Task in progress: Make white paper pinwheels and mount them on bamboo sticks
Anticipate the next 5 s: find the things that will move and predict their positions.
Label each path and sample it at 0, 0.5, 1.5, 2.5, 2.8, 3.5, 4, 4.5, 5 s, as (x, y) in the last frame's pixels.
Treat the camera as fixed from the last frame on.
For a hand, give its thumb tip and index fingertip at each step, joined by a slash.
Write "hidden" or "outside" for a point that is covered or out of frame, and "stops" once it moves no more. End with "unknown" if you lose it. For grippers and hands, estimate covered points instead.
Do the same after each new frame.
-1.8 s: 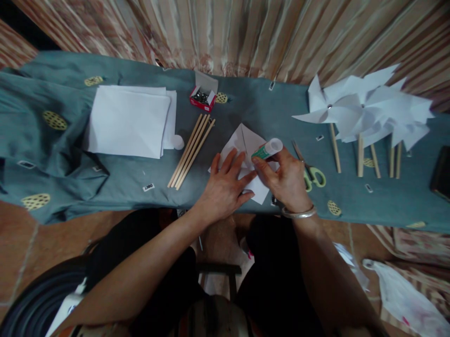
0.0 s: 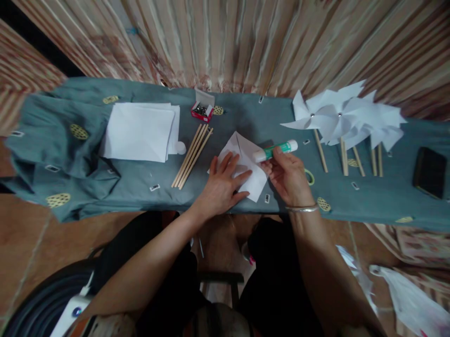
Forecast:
green and white glue stick: (278, 151) (282, 154) (261, 159) (252, 162) (245, 164) (177, 142) (178, 148) stops
white glue stick cap: (181, 148) (180, 148) (230, 162) (230, 165) (223, 167) (160, 152) (163, 157) stops
left hand: (248, 194)/(252, 175) (183, 154)/(187, 140) (235, 165)/(230, 156) (236, 171)/(230, 160) (230, 172)/(230, 162) (176, 151)/(173, 142) (209, 176)/(211, 161) (238, 192)/(242, 188) (237, 186)/(240, 186)
right hand: (274, 149)/(271, 157) (282, 151)/(275, 155) (261, 160)/(261, 155) (247, 164)/(248, 160) (241, 166)/(241, 164) (243, 162)/(239, 161) (261, 167)/(257, 163) (260, 180)/(246, 174) (262, 183)/(252, 172)

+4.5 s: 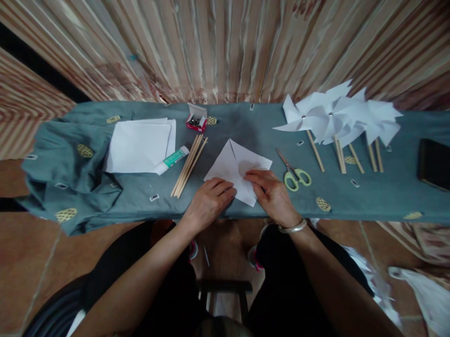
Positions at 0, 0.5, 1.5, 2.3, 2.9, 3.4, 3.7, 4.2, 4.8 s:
left hand: (233, 197)/(238, 193) (232, 192)/(236, 191) (233, 193)/(240, 187) (233, 192)/(240, 186) (233, 191)/(238, 187) (231, 190)/(237, 185) (218, 184)/(228, 178) (234, 208)/(236, 199) (220, 200)/(223, 197)
right hand: (254, 184)/(240, 179) (256, 187)/(245, 177) (246, 180)/(244, 183) (245, 181)/(237, 175) (246, 182)/(235, 174) (264, 165)/(259, 151) (265, 175)/(261, 166) (263, 183)/(255, 175) (264, 186)/(251, 180)

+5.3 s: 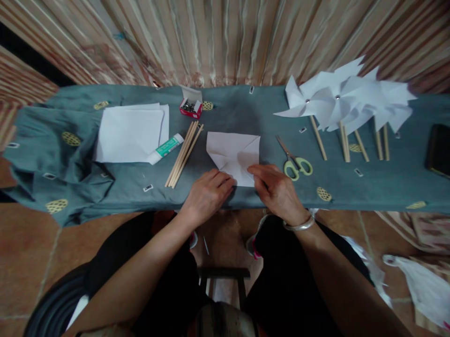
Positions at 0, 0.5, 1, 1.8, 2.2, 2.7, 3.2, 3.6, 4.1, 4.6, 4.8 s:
left hand: (233, 188)/(235, 183) (230, 182)/(231, 181) (230, 184)/(232, 183) (231, 187)/(237, 181) (231, 187)/(237, 182) (231, 187)/(237, 183) (232, 187)/(236, 183) (232, 187)/(236, 183) (232, 188)/(238, 179) (219, 180)/(226, 175) (208, 174)/(218, 170)
right hand: (257, 177)/(245, 172) (259, 174)/(249, 166) (241, 169)/(241, 168) (237, 168)/(236, 166) (237, 168)/(234, 165) (237, 168)/(232, 163) (241, 173)/(226, 164) (242, 175)/(229, 164) (256, 148)/(253, 128) (260, 145)/(257, 132) (264, 152)/(260, 139)

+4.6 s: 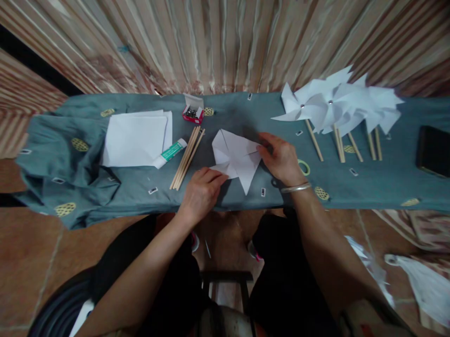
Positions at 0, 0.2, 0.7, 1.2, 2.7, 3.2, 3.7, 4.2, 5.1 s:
white paper square with diagonal cuts: (236, 160) (233, 160) (233, 166) (233, 170) (228, 168) stops
left hand: (221, 182)/(228, 177) (211, 176)/(220, 172) (235, 194)/(238, 185) (234, 195)/(234, 192) (231, 195)/(232, 193) (230, 196)/(234, 189) stops
right hand: (260, 147)/(256, 135) (263, 154)/(259, 142) (261, 168)/(256, 163) (264, 174)/(259, 176) (238, 176)/(237, 177) (239, 177)/(234, 175) (239, 179)/(240, 180) (239, 174)/(239, 177) (238, 174)/(235, 175)

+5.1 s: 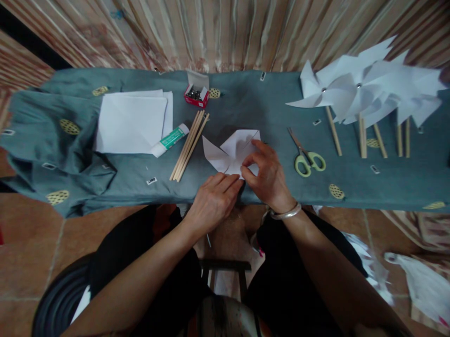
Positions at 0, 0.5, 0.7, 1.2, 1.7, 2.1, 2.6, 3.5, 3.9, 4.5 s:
white paper square with diagonal cuts: (233, 159) (233, 159) (233, 159) (232, 158) (234, 158) (237, 157) (235, 152) (232, 149) (231, 147) (240, 154)
left hand: (238, 192)/(243, 183) (238, 192)/(241, 184) (239, 192)/(241, 185) (239, 191)/(241, 185) (239, 190)/(242, 183) (236, 187)/(241, 179) (232, 179)/(239, 168) (246, 178)/(250, 165) (248, 168)/(248, 167) (251, 177)/(250, 178)
right hand: (244, 166)/(241, 167) (243, 170)/(227, 167) (243, 174)/(226, 167) (244, 172)/(228, 164) (263, 158)/(248, 149) (263, 146)/(258, 124) (272, 146)/(268, 125) (278, 153)/(277, 136) (281, 152)/(279, 135) (280, 175)/(273, 153)

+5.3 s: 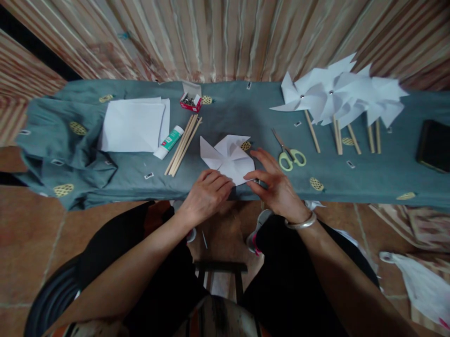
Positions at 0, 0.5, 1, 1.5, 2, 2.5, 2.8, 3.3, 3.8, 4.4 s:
right hand: (250, 181)/(243, 182) (240, 170)/(236, 173) (233, 166)/(229, 169) (231, 165)/(229, 168) (229, 165)/(228, 167) (228, 166)/(228, 167) (229, 167)/(229, 168) (229, 167)/(228, 167) (230, 166)/(222, 163) (233, 172)/(220, 165)

